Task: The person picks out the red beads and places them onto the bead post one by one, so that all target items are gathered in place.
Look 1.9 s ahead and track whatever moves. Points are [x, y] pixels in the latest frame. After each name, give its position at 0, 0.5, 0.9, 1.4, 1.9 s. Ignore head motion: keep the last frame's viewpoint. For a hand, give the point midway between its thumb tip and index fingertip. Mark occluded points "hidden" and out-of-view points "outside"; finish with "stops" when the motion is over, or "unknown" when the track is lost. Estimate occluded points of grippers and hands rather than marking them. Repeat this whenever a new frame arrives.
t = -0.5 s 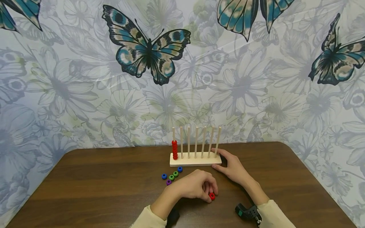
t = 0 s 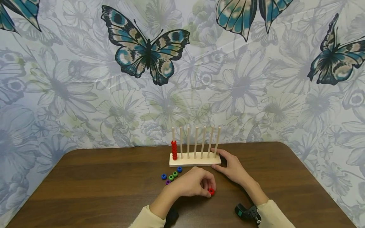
red bead: [211, 192] [206, 172] [199, 157] [176, 134] [172, 126]
left hand: [208, 193] [203, 174] [196, 159] [174, 135] [170, 127]

